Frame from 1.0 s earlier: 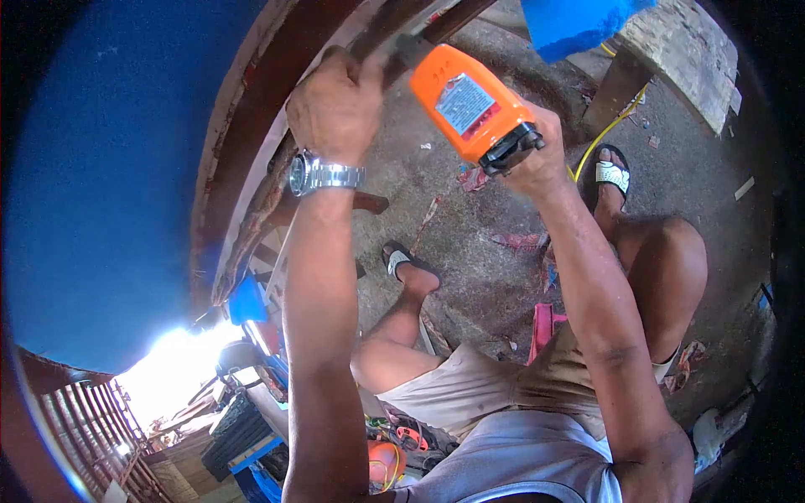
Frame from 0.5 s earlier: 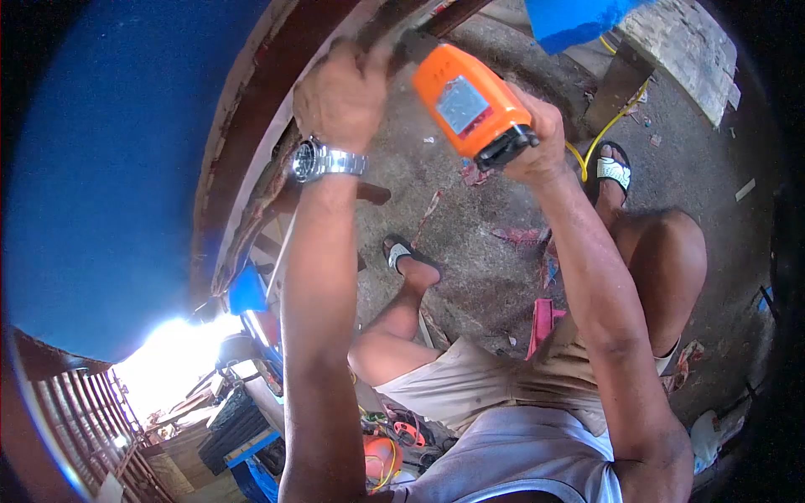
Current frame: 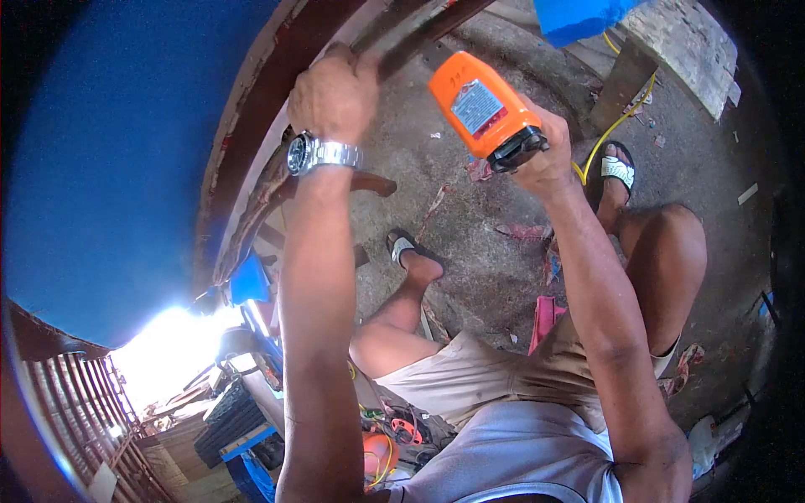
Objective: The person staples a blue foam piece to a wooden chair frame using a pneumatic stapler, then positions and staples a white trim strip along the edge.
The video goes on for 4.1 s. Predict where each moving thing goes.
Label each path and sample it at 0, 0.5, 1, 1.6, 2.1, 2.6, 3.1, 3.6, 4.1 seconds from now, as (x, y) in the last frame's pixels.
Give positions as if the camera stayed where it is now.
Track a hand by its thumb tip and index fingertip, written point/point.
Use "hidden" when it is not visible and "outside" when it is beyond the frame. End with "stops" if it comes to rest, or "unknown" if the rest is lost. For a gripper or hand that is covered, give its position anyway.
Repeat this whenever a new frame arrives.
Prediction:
orange pneumatic stapler: (482, 109) (458, 100) (446, 111) (434, 116) (463, 137) (450, 131) (423, 124) (457, 128) (437, 138)
white trim strip: (375, 55) (375, 52) (364, 61) (361, 69) (348, 88) (341, 85) (341, 87) (327, 107) (328, 99)
left hand: (377, 53)/(345, 67) (382, 54)/(349, 69) (370, 64)/(342, 80) (363, 73)/(339, 81) (349, 94)/(330, 103) (345, 83)/(325, 95) (348, 84)/(328, 96) (326, 107)/(313, 115) (331, 101)/(317, 113)
right hand: (486, 144)/(489, 95) (465, 131)/(469, 81) (452, 135)/(455, 91) (440, 143)/(447, 98) (467, 172)/(467, 127) (450, 160)/(452, 118) (422, 152)/(425, 108) (463, 164)/(462, 127) (438, 169)/(440, 124)

